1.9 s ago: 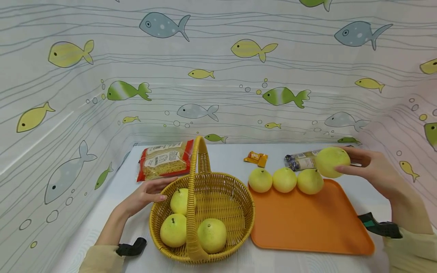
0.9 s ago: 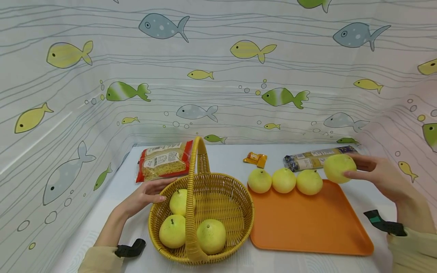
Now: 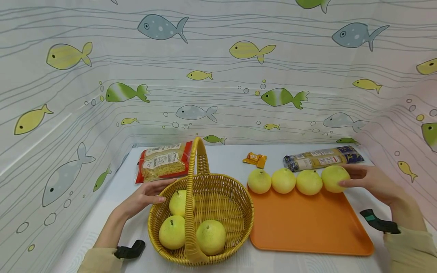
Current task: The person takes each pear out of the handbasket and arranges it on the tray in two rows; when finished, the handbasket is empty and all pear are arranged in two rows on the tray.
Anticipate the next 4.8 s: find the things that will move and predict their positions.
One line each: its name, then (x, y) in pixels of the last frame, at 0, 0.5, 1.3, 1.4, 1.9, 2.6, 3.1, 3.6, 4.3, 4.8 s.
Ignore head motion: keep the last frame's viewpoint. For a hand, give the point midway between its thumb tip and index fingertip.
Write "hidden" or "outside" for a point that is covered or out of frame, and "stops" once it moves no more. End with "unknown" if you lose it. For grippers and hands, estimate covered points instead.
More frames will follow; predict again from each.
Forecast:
right hand: (336, 175) (334, 177) (332, 179) (332, 179) (334, 179) (335, 179) (337, 171) (334, 162) (321, 160) (309, 161)

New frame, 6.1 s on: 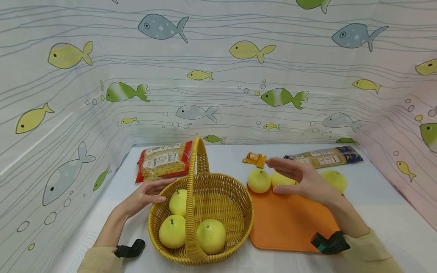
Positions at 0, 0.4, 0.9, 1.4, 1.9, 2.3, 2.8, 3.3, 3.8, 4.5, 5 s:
right hand: (269, 174) (254, 182) (233, 187) (222, 198) (209, 214) (205, 222) (204, 226) (205, 230) (204, 235) stops

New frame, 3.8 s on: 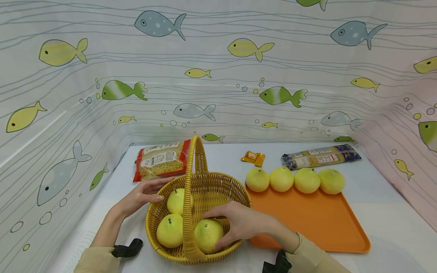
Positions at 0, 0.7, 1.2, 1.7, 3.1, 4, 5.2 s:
yellow pear: (208, 236) (210, 235) (210, 234) (210, 233) (221, 213) (229, 202) (241, 190)
right hand: (203, 235) (202, 234) (204, 233) (203, 233) (216, 214) (224, 201) (238, 189)

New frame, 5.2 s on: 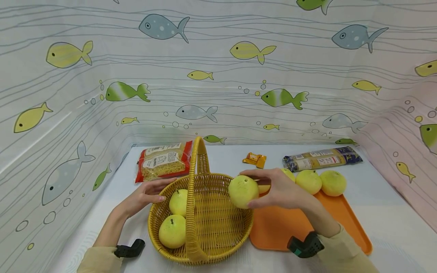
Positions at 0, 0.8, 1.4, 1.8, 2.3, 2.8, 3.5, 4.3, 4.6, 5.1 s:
yellow pear: (243, 191) (253, 188) (260, 183) (267, 188) (268, 194) (265, 204) (266, 208) (265, 205) stops
right hand: (240, 190) (250, 186) (257, 182) (266, 185) (265, 191) (261, 202) (262, 207) stops

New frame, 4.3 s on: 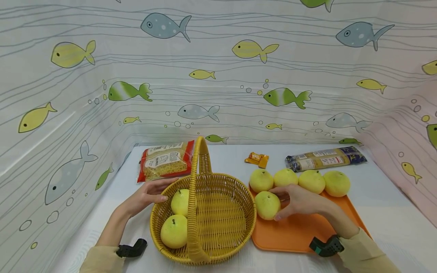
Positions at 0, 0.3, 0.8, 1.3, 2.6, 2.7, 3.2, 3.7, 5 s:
right hand: (267, 206) (267, 205) (267, 205) (269, 204) (271, 185) (270, 184) (246, 186) (213, 194) (172, 223)

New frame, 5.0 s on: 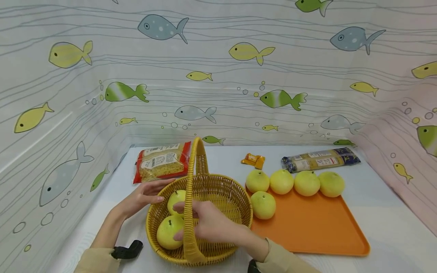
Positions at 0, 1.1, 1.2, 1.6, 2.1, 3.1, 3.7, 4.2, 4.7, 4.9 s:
yellow pear with stem: (171, 232) (172, 236) (174, 237) (175, 237) (177, 239) (179, 240) (192, 222) (204, 205) (213, 194) (217, 191)
right hand: (169, 223) (171, 231) (171, 233) (172, 237) (172, 240) (174, 240) (185, 222) (197, 205) (208, 192) (212, 189)

